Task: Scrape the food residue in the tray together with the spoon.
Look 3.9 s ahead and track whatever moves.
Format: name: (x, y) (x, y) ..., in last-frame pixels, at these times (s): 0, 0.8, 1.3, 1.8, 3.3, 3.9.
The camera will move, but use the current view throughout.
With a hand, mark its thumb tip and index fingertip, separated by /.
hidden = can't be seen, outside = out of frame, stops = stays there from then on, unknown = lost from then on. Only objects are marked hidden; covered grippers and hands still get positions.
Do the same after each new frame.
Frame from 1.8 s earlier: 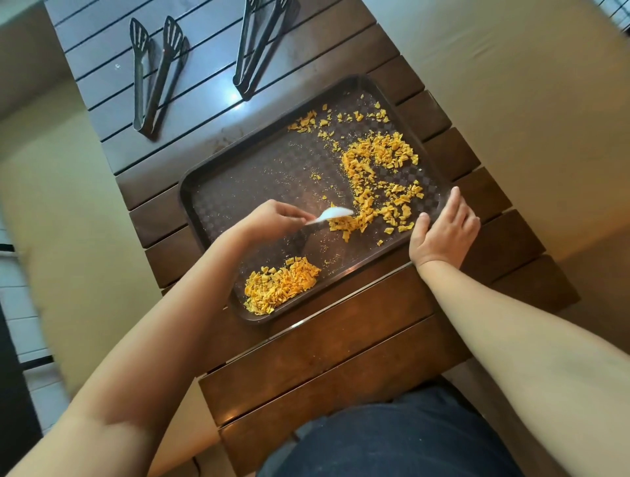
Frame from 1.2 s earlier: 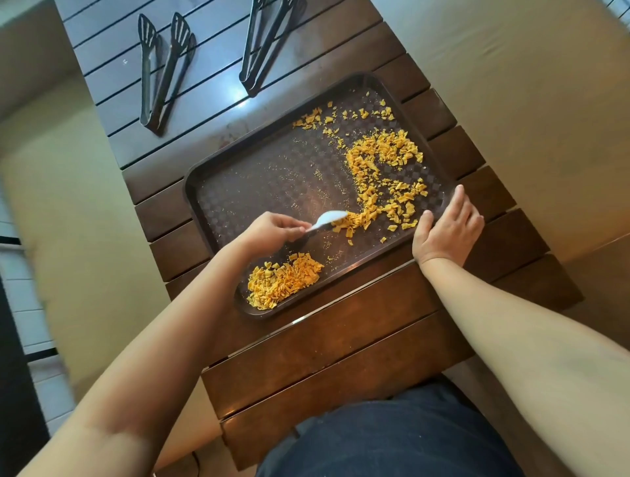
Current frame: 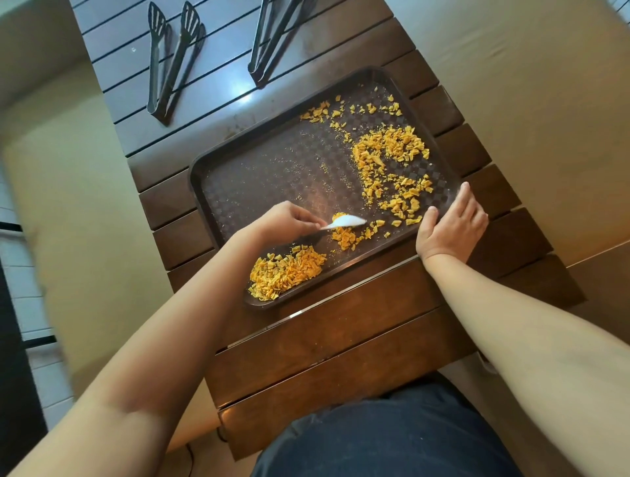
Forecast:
white plastic spoon: (344, 222) (339, 242) (345, 237) (322, 207) (322, 251) (331, 233)
left hand: (317, 226)/(324, 226) (318, 232)/(325, 232) (322, 234)/(326, 232) (299, 216)/(306, 213) (300, 241)/(306, 241) (308, 229)/(314, 229)

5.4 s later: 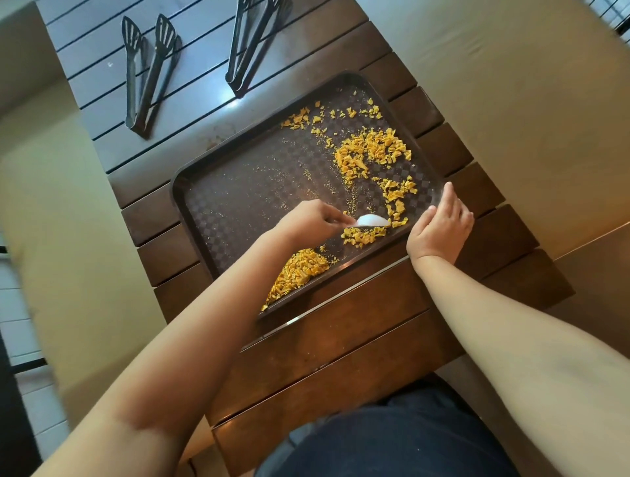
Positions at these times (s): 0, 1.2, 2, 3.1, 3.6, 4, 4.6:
white plastic spoon: (367, 221) (355, 205) (338, 246) (375, 224) (382, 225) (355, 219) (355, 228)
yellow food crumbs: (296, 271) (298, 268) (288, 275) (308, 268) (315, 268) (309, 267) (309, 265)
left hand: (343, 223)/(354, 223) (332, 210)/(344, 207) (316, 243)/(324, 240) (353, 223)/(358, 220) (366, 223)/(369, 221) (336, 224)/(340, 220) (331, 223)/(340, 221)
right hand: (436, 207)/(451, 185) (436, 206)/(451, 183) (435, 206)/(450, 184) (442, 200)/(448, 181) (451, 190)/(450, 176) (445, 182)/(439, 166) (443, 183)/(439, 169)

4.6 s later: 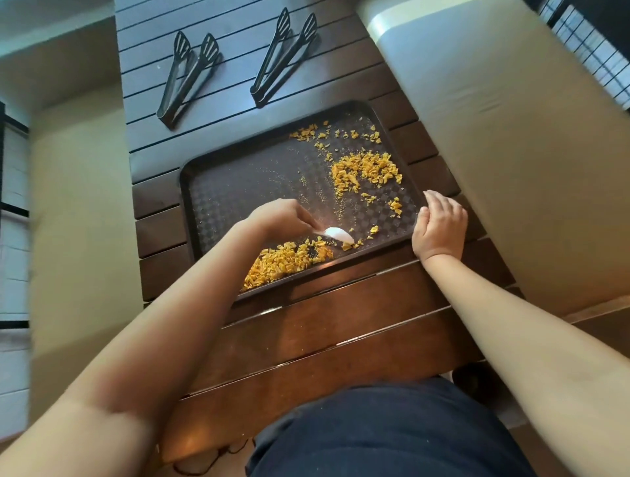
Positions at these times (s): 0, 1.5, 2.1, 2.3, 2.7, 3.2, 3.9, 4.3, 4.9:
white plastic spoon: (336, 234) (330, 197) (373, 186) (389, 206) (365, 219) (365, 218) (342, 230) (364, 226) (372, 229)
yellow food crumbs: (285, 261) (289, 259) (310, 253) (316, 253) (295, 258) (297, 257) (283, 261) (300, 257) (307, 255)
left hand: (313, 224)/(322, 226) (311, 206)/(322, 206) (351, 198)/(363, 198) (365, 212)/(377, 213) (336, 206)/(350, 210) (340, 219)/(354, 219) (319, 219)/(332, 220) (336, 225)/(349, 227) (344, 222)/(357, 225)

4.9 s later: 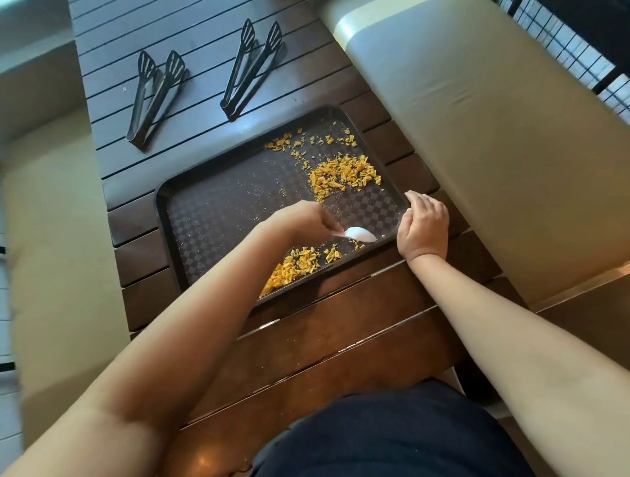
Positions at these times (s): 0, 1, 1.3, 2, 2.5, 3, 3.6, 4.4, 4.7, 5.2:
white plastic spoon: (356, 234) (342, 240) (351, 220) (319, 229) (289, 226) (306, 250) (303, 251) (262, 276) (280, 241) (302, 245)
yellow food crumbs: (293, 268) (294, 266) (296, 266) (274, 275) (258, 280) (261, 281) (260, 282) (252, 286) (257, 280) (262, 281)
left hand: (327, 230)/(341, 231) (318, 229)/(323, 230) (329, 217)/(336, 215) (301, 234)/(306, 231) (269, 232)/(277, 229) (281, 246)/(291, 245) (275, 253)/(287, 252) (247, 274)/(251, 271) (260, 250)/(268, 247) (281, 248)/(289, 248)

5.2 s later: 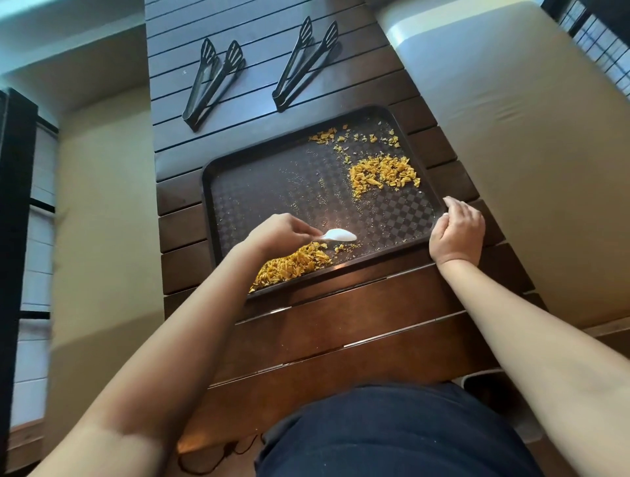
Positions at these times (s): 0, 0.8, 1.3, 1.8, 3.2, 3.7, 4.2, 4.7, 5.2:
white plastic spoon: (336, 235) (282, 271) (308, 258) (320, 260) (288, 177) (358, 180) (335, 172) (345, 179) (351, 226)
yellow food crumbs: (292, 265) (288, 258) (279, 257) (270, 260) (279, 265) (293, 263) (283, 263) (285, 262) (278, 265)
left hand: (316, 235)/(323, 236) (259, 285)/(263, 271) (291, 267)/(292, 255) (297, 269)/(299, 257) (282, 194)/(284, 180) (337, 194)/(349, 189) (320, 189)/(329, 184) (326, 192)/(336, 188) (325, 220)/(338, 221)

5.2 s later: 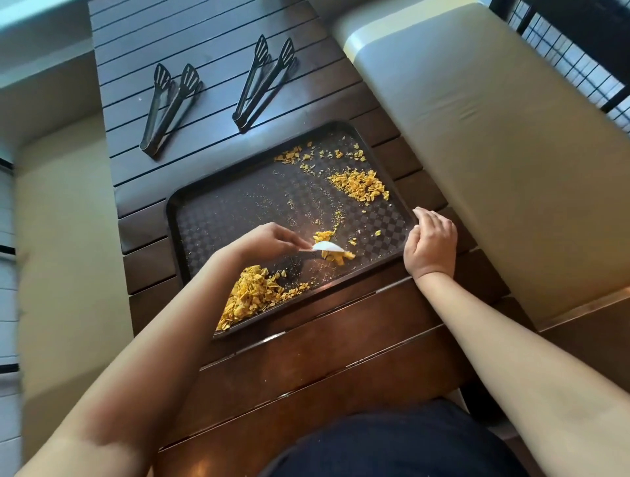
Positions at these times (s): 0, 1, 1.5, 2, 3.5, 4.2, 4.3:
white plastic spoon: (324, 247) (308, 229) (337, 230) (360, 224) (315, 233) (316, 221) (325, 231)
yellow food crumbs: (253, 294) (257, 297) (268, 294) (278, 293) (247, 295) (256, 293) (259, 294)
left hand: (297, 243)/(310, 243) (289, 245)/(300, 239) (312, 241)/(326, 237) (333, 232)/(347, 231) (288, 238)/(301, 235) (293, 233)/(305, 231) (301, 241)/(313, 239)

